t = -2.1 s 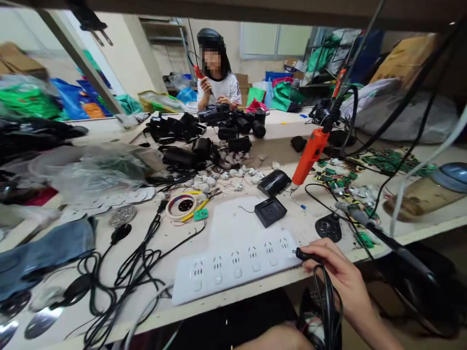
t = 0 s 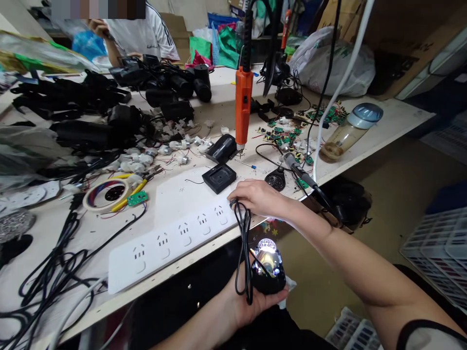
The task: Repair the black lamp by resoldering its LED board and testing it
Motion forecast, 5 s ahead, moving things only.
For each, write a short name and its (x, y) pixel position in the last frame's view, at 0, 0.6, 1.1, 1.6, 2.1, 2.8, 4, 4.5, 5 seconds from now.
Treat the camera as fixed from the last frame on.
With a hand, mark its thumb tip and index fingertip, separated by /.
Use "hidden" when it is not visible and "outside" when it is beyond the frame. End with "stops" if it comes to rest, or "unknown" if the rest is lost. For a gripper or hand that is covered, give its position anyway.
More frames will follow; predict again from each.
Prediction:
black lamp housing: (267, 266) (269, 270) (269, 271) (269, 272) (268, 269) (271, 270) hidden (131, 202) (160, 202)
black power cord with plug: (243, 233) (246, 232) (247, 228) (246, 229) (247, 229) (244, 232) (241, 243) (99, 287) (107, 252)
LED board and motor module: (267, 261) (269, 264) (269, 265) (271, 266) (269, 263) (271, 264) hidden (123, 198) (157, 197)
left hand: (257, 250)/(274, 263) (259, 253)/(274, 267) (263, 255)/(276, 267) (264, 255)/(276, 270) (266, 256)/(274, 265) (262, 251)/(276, 271) unknown
right hand: (237, 199)/(229, 202) (245, 198)/(231, 202) (242, 201)/(232, 203) (247, 197)/(231, 201) (244, 196)/(232, 201) (239, 199)/(231, 202) (250, 198)/(241, 198) (196, 247)/(194, 257) (175, 209)/(172, 219)

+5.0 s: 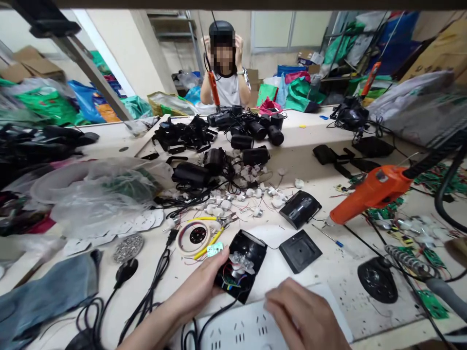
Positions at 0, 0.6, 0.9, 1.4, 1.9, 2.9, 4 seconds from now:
black lamp housing: (240, 265) (244, 266) (238, 265) (237, 262) (238, 263) (258, 246) (258, 246)
orange electric screwdriver: (370, 193) (370, 193) (370, 193) (370, 193) (370, 193) (370, 193) (410, 208)
LED board and motor module: (242, 262) (240, 268) (236, 265) (237, 264) (249, 264) (301, 251) (299, 254)
left hand: (232, 249)/(239, 255) (235, 255)/(242, 256) (233, 252)/(245, 253) (231, 251)/(239, 255) (232, 247)/(232, 253) (284, 268)/(291, 246) (309, 272)/(308, 247)
right hand: (271, 305)/(263, 313) (256, 283)/(247, 280) (255, 285)/(240, 276) (251, 277)/(241, 283) (267, 278)/(260, 283) (322, 258)/(311, 262) (427, 227)/(356, 217)

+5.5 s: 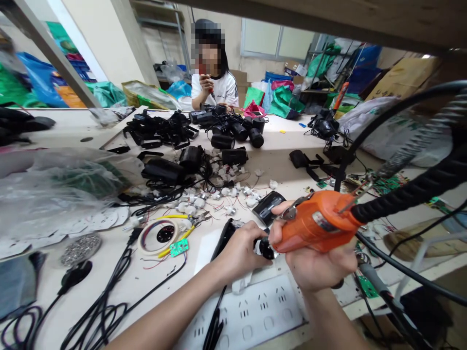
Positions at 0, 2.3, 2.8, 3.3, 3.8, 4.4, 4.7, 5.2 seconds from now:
orange electric screwdriver: (315, 223) hidden (318, 220) (316, 216) (315, 217) (317, 218) (322, 219) (331, 218)
yellow-handled cutting pliers: (182, 227) (182, 227) (187, 224) (163, 226) (158, 233) (220, 248) (234, 246) (232, 250)
left hand: (270, 263)/(272, 245) (185, 248)/(187, 251) (189, 235)/(187, 242) (177, 225)/(167, 231) (158, 212)/(164, 242) (203, 266)/(204, 270) (221, 263)/(223, 265) (221, 268)/(226, 269)

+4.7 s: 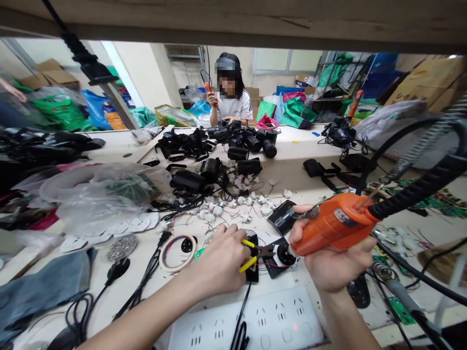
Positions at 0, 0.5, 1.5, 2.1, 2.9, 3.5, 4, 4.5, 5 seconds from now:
yellow-handled cutting pliers: (251, 253) (250, 256) (262, 256) (262, 256) (265, 258) (266, 255) (264, 257) (208, 232) (210, 236)
left hand: (240, 268)/(241, 269) (239, 273)/(243, 275) (253, 271)/(270, 245) (256, 267)/(270, 248) (260, 272)/(273, 247) (258, 269)/(270, 255) (255, 270)/(271, 248) (209, 237)/(215, 217) (278, 265)/(277, 239)
right hand: (372, 232)/(302, 211) (389, 231)/(303, 209) (377, 229)/(306, 209) (366, 226)/(303, 210) (371, 232)/(300, 212) (374, 227)/(306, 223) (376, 227)/(312, 209) (375, 229)/(307, 210) (382, 231)/(311, 211)

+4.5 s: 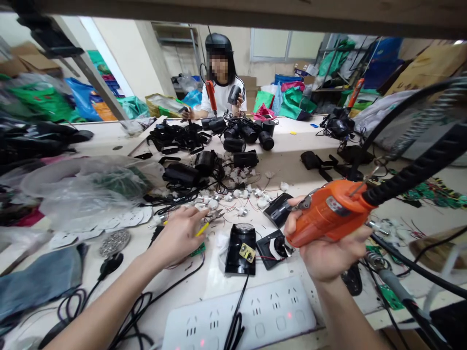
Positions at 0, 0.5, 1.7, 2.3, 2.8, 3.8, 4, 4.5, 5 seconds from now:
orange electric screwdriver: (328, 213) (336, 213) (386, 232) (354, 245) (353, 244) (359, 238) (375, 241) (398, 237) (380, 240)
black perforated disc: (283, 247) (286, 245) (220, 243) (192, 272) (197, 260) (202, 263) stops
left hand: (203, 231)/(210, 211) (272, 258)/(273, 232) (222, 253)/(223, 233) (196, 283)/(206, 259) (199, 273)/(205, 250) (229, 253)/(232, 236) (292, 252)/(292, 248) (305, 244)/(305, 235) (286, 259)/(284, 247)
right hand: (375, 223)/(303, 203) (382, 225)/(306, 204) (450, 245)/(347, 215) (396, 250)/(332, 228) (389, 249)/(334, 232) (410, 255)/(322, 222) (433, 261)/(335, 222) (457, 255)/(362, 214) (432, 262)/(352, 224)

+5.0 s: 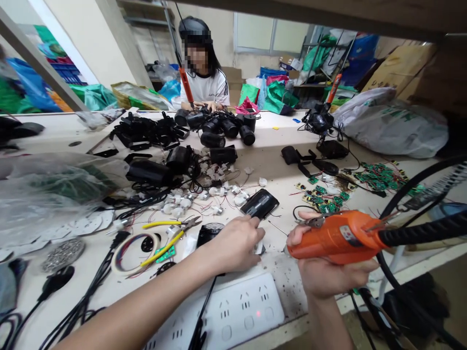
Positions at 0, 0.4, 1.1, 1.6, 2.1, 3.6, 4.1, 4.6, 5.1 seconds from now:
orange electric screwdriver: (337, 238) (302, 230) (286, 241) (312, 237) (319, 238) (285, 231) (276, 230) (274, 230) (313, 249)
LED board and motor module: (258, 247) (236, 244) (242, 253) stops
left hand: (258, 259)/(257, 247) (239, 250)/(235, 234) (237, 256)/(247, 247) (242, 258)/(246, 240) (245, 256)/(247, 244) (244, 263)/(244, 253) (244, 264)/(244, 253) (247, 260)/(245, 252) (247, 259)/(246, 245)
right hand: (380, 260)/(316, 222) (334, 246)/(283, 218) (314, 254)/(264, 226) (354, 249)/(285, 222) (361, 259)/(279, 219) (315, 246)/(259, 222) (301, 241)/(255, 222) (298, 238)/(255, 222) (345, 267)/(261, 218)

